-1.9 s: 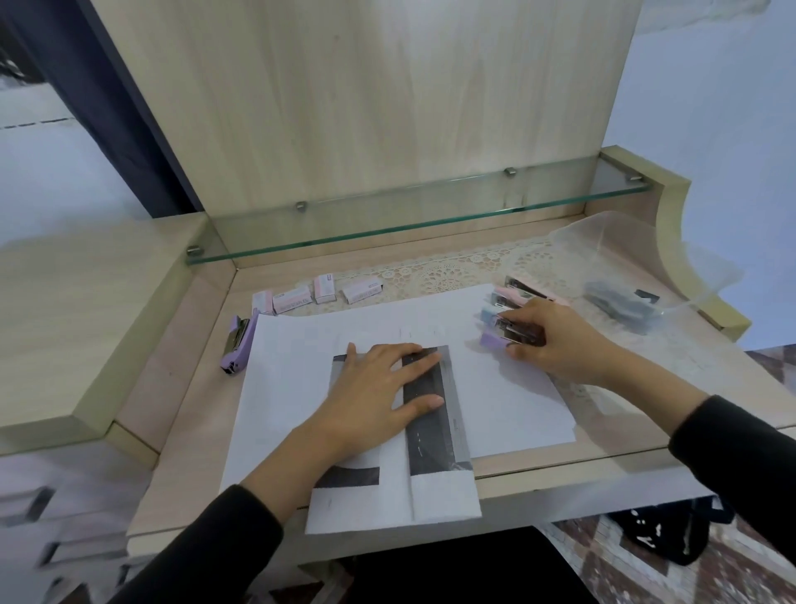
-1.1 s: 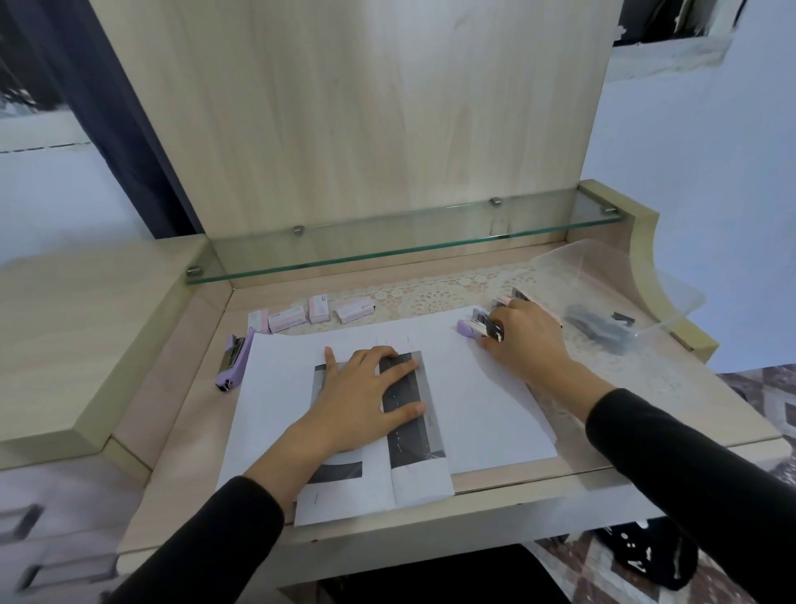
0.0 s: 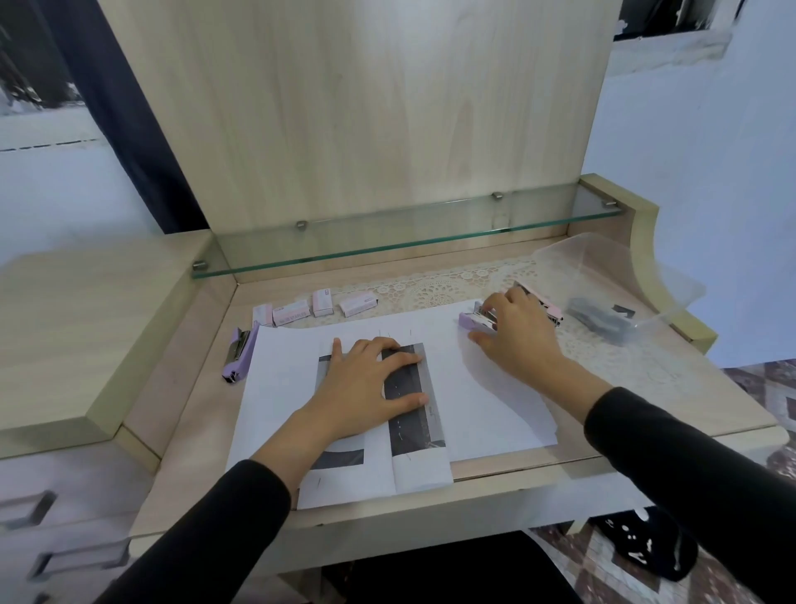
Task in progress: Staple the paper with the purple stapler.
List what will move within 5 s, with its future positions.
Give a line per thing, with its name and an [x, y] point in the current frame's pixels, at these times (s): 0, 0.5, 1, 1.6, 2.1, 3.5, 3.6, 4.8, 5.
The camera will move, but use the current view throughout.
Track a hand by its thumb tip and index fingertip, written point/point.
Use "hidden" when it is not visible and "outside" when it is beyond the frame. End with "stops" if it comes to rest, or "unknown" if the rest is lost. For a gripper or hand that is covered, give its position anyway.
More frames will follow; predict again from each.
folded printed paper: [376, 411] [375, 405] [369, 399] [372, 371] [375, 370] [375, 409] [374, 408] [384, 404] [384, 404]
small purple and metal stapler: [483, 325] [470, 318] [456, 331] [446, 330] [441, 334] [489, 333] [487, 333] [512, 341] [512, 341]
larger purple stapler: [239, 355] [239, 355] [239, 355] [239, 355] [239, 355] [239, 355] [239, 355] [239, 355] [243, 339]
left hand: [428, 391]/[422, 352] [418, 370]/[398, 305] [395, 315]/[398, 302] [402, 279]/[414, 278] [400, 275]/[410, 273] [404, 336]/[405, 324] [403, 343]/[407, 338] [350, 342]/[358, 334] [248, 336]/[256, 353]
right hand: [472, 326]/[486, 303] [471, 321]/[475, 310] [438, 336]/[446, 339] [424, 333]/[427, 341] [414, 338]/[457, 345] [469, 327]/[491, 323] [465, 330]/[496, 323] [416, 386]/[416, 343] [419, 385]/[416, 344]

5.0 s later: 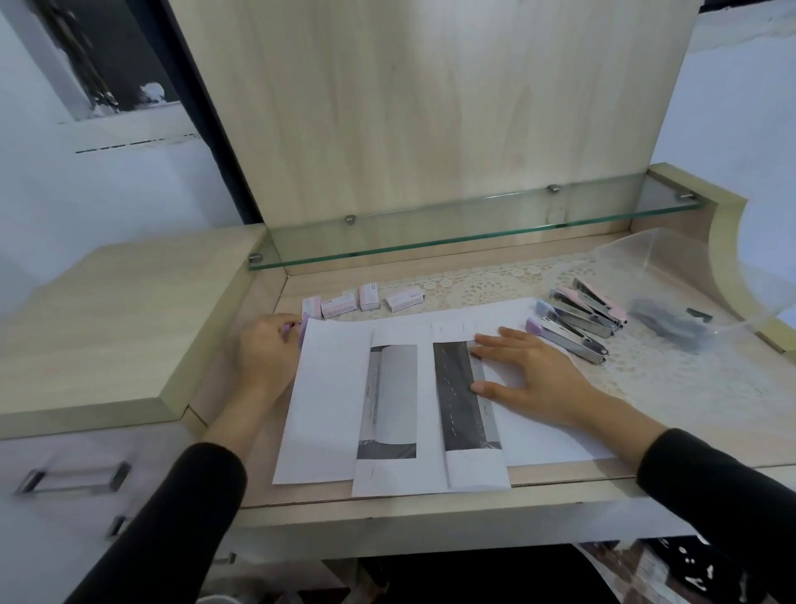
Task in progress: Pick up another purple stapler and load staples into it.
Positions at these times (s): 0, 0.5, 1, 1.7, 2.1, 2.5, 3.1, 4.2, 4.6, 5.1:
larger purple stapler: [295, 330] [291, 330] [393, 312] [445, 355] [464, 359] [462, 362] [462, 356] [449, 382] [454, 377] [457, 378]
left hand: [299, 327]/[307, 344] [303, 320]/[271, 355] [387, 338]/[384, 301] [455, 371]/[438, 323] [469, 361]/[447, 317] [470, 351]/[463, 328] [461, 350]/[460, 339] [436, 379]/[438, 353] [456, 387]/[498, 366] [458, 394]/[486, 367]
right hand: [469, 384]/[464, 342] [481, 382]/[462, 352] [477, 369]/[462, 345] [473, 365]/[456, 324] [480, 354]/[467, 340] [476, 343]/[471, 334] [474, 347]/[460, 343] [502, 378]/[496, 362] stops

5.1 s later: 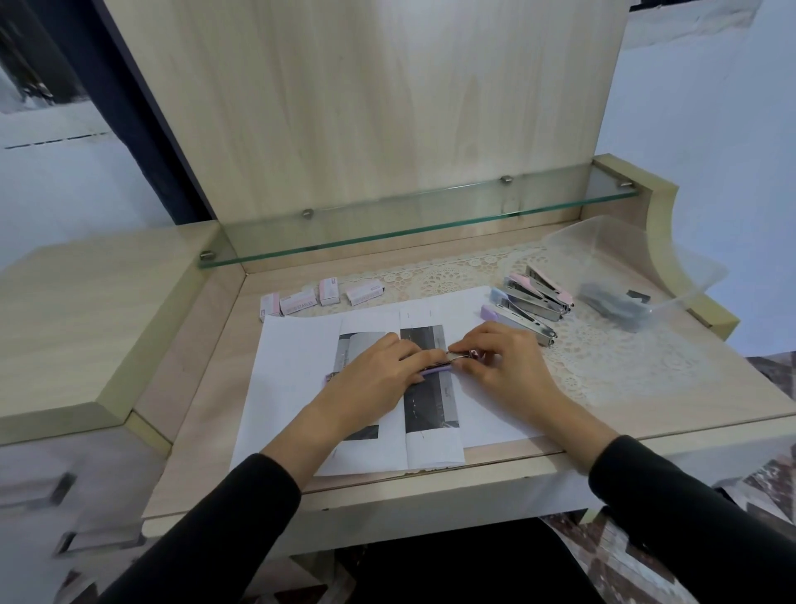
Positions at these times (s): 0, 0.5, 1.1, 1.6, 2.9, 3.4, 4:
larger purple stapler: [413, 366] [415, 367] [415, 367] [407, 367] [395, 372] stops
left hand: [416, 383]/[441, 354] [425, 367]/[444, 351] [428, 371]/[439, 356] [436, 359]/[415, 357] [404, 384]/[400, 363] stops
right hand: [453, 360]/[449, 350] [454, 360]/[450, 351] [451, 362]/[447, 355] [450, 363]/[447, 356] [429, 360]/[454, 360] [450, 345]/[445, 345] [422, 358]/[428, 364]

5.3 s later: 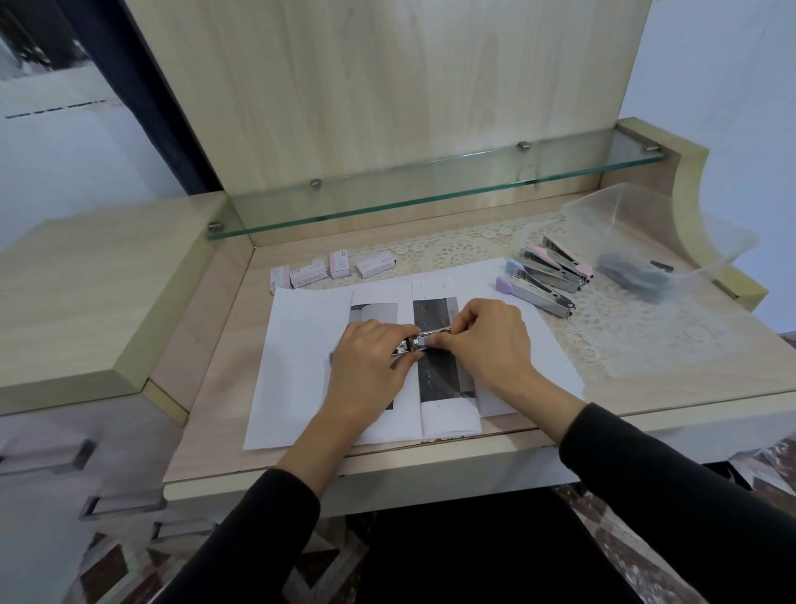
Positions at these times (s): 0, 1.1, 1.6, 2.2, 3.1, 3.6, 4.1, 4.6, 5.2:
strip of staples: hidden hidden hidden hidden [428, 335] [461, 314] [590, 216] [656, 222] hidden
right hand: [426, 333]/[455, 334] [420, 330]/[445, 328] [442, 308]/[454, 316] [434, 331]/[438, 335] [437, 328]/[438, 336] [468, 311]/[475, 319] [610, 212]/[594, 207] [672, 220]/[644, 221] [490, 303]/[483, 289]

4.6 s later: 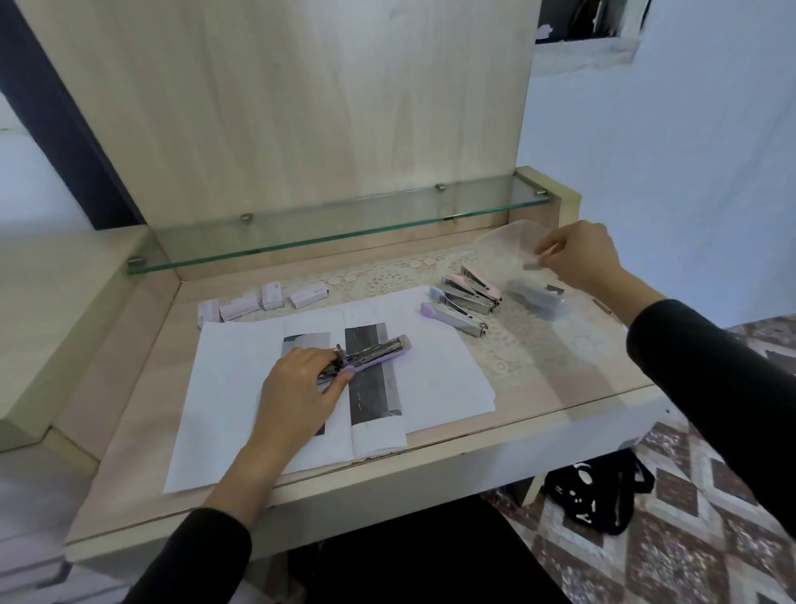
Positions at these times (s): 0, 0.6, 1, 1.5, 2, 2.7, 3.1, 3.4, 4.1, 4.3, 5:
small pink staple box: [308, 294] [308, 294] [308, 294] [308, 294] [316, 289] [339, 328] [343, 328] [343, 331] [342, 337] stops
left hand: [351, 372]/[338, 367] [351, 368]/[345, 368] [352, 368]/[342, 365] [302, 295]/[298, 287] [323, 292]/[318, 273] [342, 336]/[342, 306] [344, 336]/[345, 307] [337, 339]/[339, 310] [333, 347]/[339, 320] stops
right hand: [556, 251]/[536, 252] [413, 327]/[406, 314] [387, 360]/[379, 350] [379, 360]/[376, 344] [378, 358]/[376, 344] [368, 333]/[364, 311] [360, 336]/[357, 312] [371, 337]/[369, 314] [369, 327]/[369, 322] [365, 324]/[370, 327] [366, 323]/[370, 330]

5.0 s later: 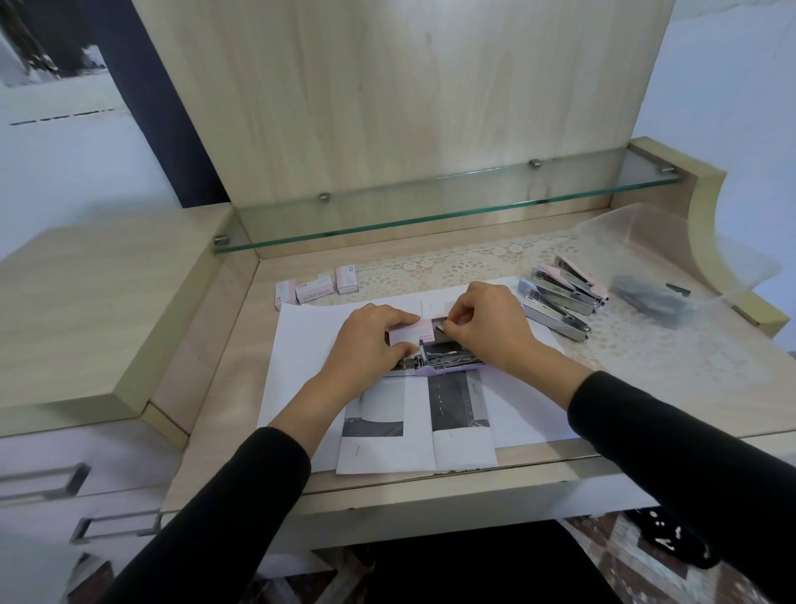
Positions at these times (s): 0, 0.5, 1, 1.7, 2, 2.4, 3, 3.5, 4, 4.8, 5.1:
strip of staples: [442, 325] [459, 299] [464, 316] [446, 355] [436, 359] [436, 360] [438, 363] [442, 364] [446, 361] hidden hidden
left hand: [411, 341]/[415, 311] [412, 339]/[414, 310] [404, 325]/[406, 312] [426, 370]/[414, 358] [422, 377]/[413, 364] [424, 378]/[415, 363] [431, 371]/[418, 362] [430, 372]/[416, 360] [432, 371]/[419, 364] [409, 341]/[396, 318] [409, 344]/[396, 319]
right hand: [447, 316]/[450, 324] [456, 288]/[464, 299] [469, 322]/[471, 317] [452, 349]/[443, 347] [443, 353]/[434, 348] [444, 356]/[435, 350] [448, 368]/[443, 363] [462, 371]/[452, 366] [455, 352]/[450, 344] [451, 319]/[452, 320] [442, 318]/[436, 326]

